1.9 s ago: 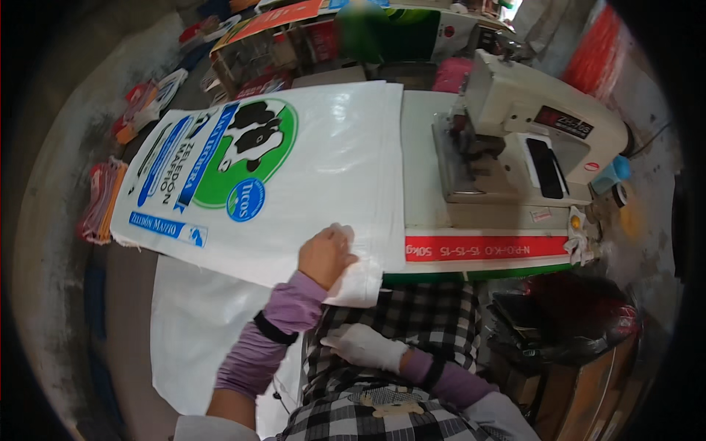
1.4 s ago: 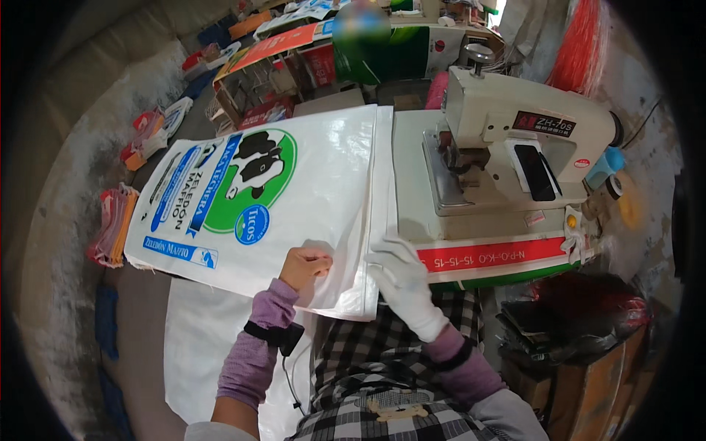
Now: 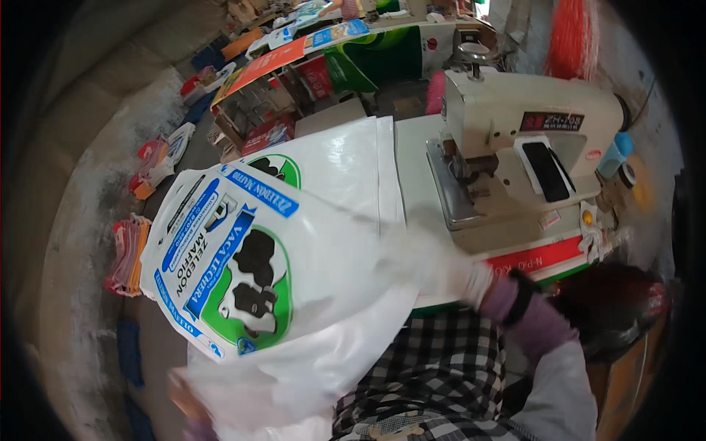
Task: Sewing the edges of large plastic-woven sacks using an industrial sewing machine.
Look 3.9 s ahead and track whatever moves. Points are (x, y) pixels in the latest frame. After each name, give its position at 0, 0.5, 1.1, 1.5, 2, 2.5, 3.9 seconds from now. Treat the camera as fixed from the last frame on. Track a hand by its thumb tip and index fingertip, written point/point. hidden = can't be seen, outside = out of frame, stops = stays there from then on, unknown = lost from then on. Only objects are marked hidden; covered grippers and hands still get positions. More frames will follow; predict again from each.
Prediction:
white woven sack with cow print: (281, 289) (385, 251) (401, 249) (389, 194) (361, 253) (381, 240) (383, 247)
left hand: (246, 411)/(247, 402) (406, 147)/(420, 143) (437, 172)/(445, 170) (336, 184)/(317, 174) outside/(420, 439) (416, 364)/(435, 356) (330, 438)/(323, 440)
right hand: (413, 279)/(393, 268) (499, 353)/(502, 337) (484, 379)/(480, 360) (472, 261)/(474, 237) (454, 271)/(442, 259) (465, 367)/(484, 331) (476, 324)/(487, 298)

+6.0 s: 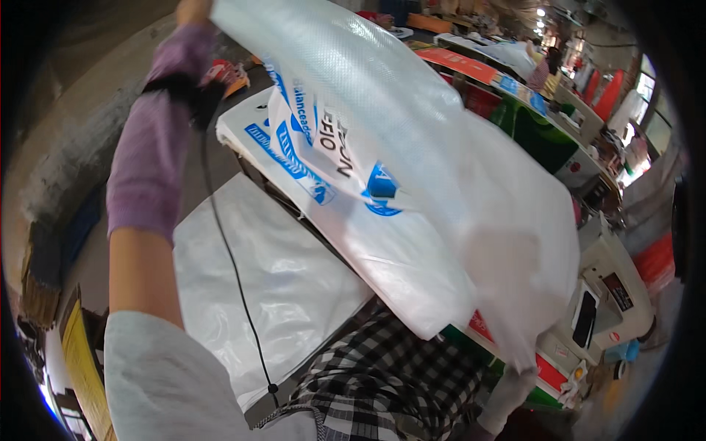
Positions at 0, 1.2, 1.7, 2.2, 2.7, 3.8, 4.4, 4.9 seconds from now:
white woven sack with cow print: (425, 154) (213, 269) (222, 294) (244, 292) (237, 293) (263, 291) (298, 274) (298, 274)
white woven sack with cow print: (370, 232) (370, 232) (370, 232) (370, 232) (370, 232) (370, 232) (370, 232) (402, 184)
left hand: outside (137, 342)/(135, 337) (191, 384)/(189, 388) (201, 400)/(206, 404) (196, 387)/(202, 390) (204, 402)/(192, 401) (427, 298)/(433, 284) (415, 276)/(413, 277)
right hand: (523, 372)/(523, 356) (322, 311)/(331, 292) (355, 284)/(356, 281) (361, 287)/(364, 277) (352, 283)/(363, 271) (362, 299)/(372, 287) (347, 352)/(347, 348) (458, 303)/(459, 299)

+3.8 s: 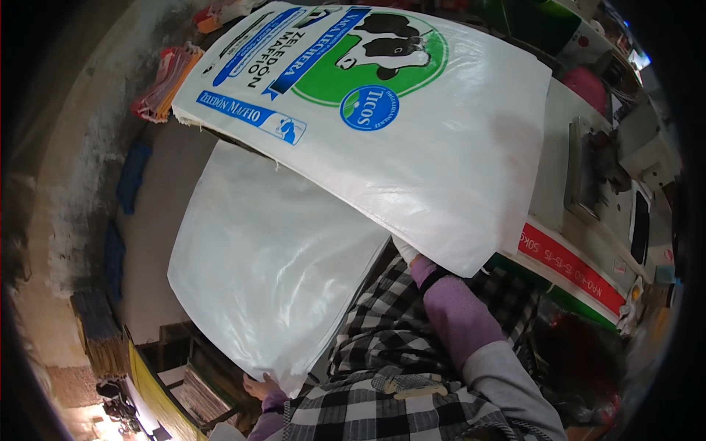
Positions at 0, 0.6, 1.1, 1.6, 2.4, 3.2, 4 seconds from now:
white woven sack with cow print: (274, 256) (256, 265) stops
white woven sack with cow print: (381, 94) (381, 94) (382, 82) (389, 75) (357, 142) (347, 181) (488, 173)
left hand: (263, 381)/(252, 384) (461, 223)/(465, 204) (439, 195)/(437, 197) (415, 164)/(416, 169) (284, 353)/(289, 346) outside (564, 134)/(568, 140)
right hand: (386, 228)/(394, 211) (378, 306)/(379, 300) (503, 230)/(503, 224) (479, 215)/(492, 208) (502, 155)/(503, 142) (499, 320)/(506, 292) (495, 357)/(501, 344)

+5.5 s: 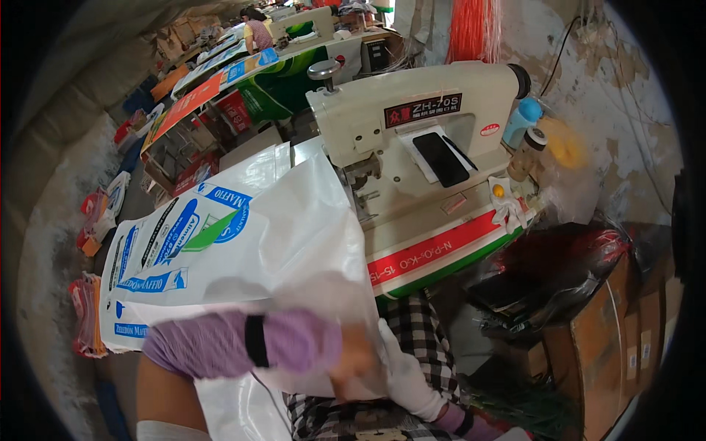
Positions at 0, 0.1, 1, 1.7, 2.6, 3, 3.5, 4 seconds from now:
white woven sack with cow print: (276, 259) (269, 255) (276, 245) (252, 292) (253, 220) (259, 236) (252, 278) (152, 378)
left hand: (365, 373)/(375, 360) (330, 309)/(338, 305) (343, 330)/(350, 327) outside (247, 307)/(233, 301) (228, 274)/(222, 267) (129, 236)/(122, 235) outside/(95, 424)
right hand: (387, 359)/(388, 321) (386, 353)/(384, 316) (387, 316)/(391, 288) (361, 397)/(349, 373) (358, 273)/(368, 270) (318, 355)/(319, 353) (422, 377)/(422, 356) outside

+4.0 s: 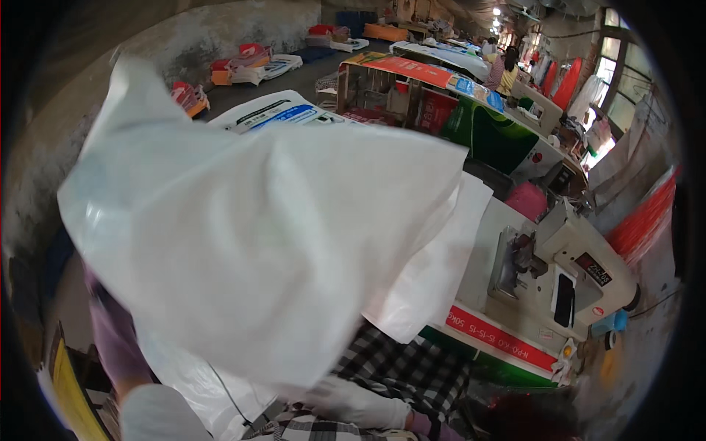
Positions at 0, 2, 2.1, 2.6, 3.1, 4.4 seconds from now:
white woven sack with cow print: (259, 237) (138, 263) (153, 278) (224, 314) (236, 317) (237, 308)
left hand: (94, 215)/(109, 192) (59, 353)/(55, 333) (112, 399)/(111, 389) (200, 429)/(208, 429) (208, 422)/(212, 425) (291, 335)/(301, 322)
right hand: (323, 412)/(304, 391) (291, 254)/(293, 262) (292, 270)/(293, 281) (338, 302)/(342, 312) (352, 301)/(358, 299) (328, 327)/(328, 321)

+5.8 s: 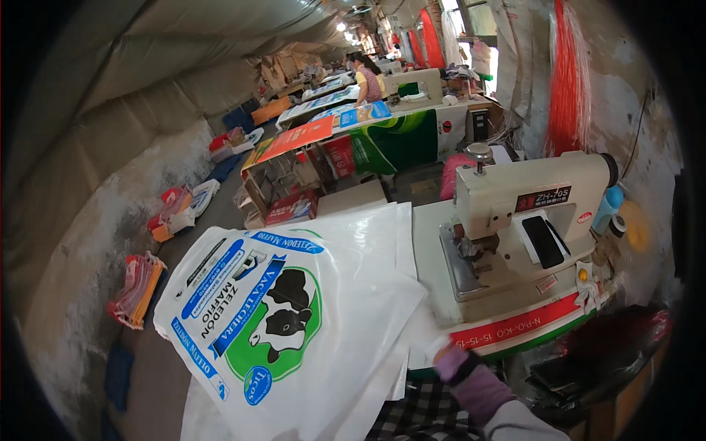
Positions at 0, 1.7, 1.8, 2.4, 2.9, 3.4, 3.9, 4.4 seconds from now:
white woven sack with cow print: (292, 325) (387, 303) (388, 299) (350, 311) (375, 304) (365, 305) (380, 290) (353, 307)
left hand: outside (442, 313)/(444, 308) (432, 314)/(431, 307) outside (429, 408)/(448, 401) (453, 440)/(447, 437) (435, 307)/(427, 292) outside
right hand: (392, 324)/(390, 309) (483, 393)/(483, 377) (482, 385)/(481, 367) (434, 347)/(431, 334) (464, 422)/(476, 391) (460, 308)/(460, 309) (475, 351)/(484, 324) (436, 359)/(444, 341)

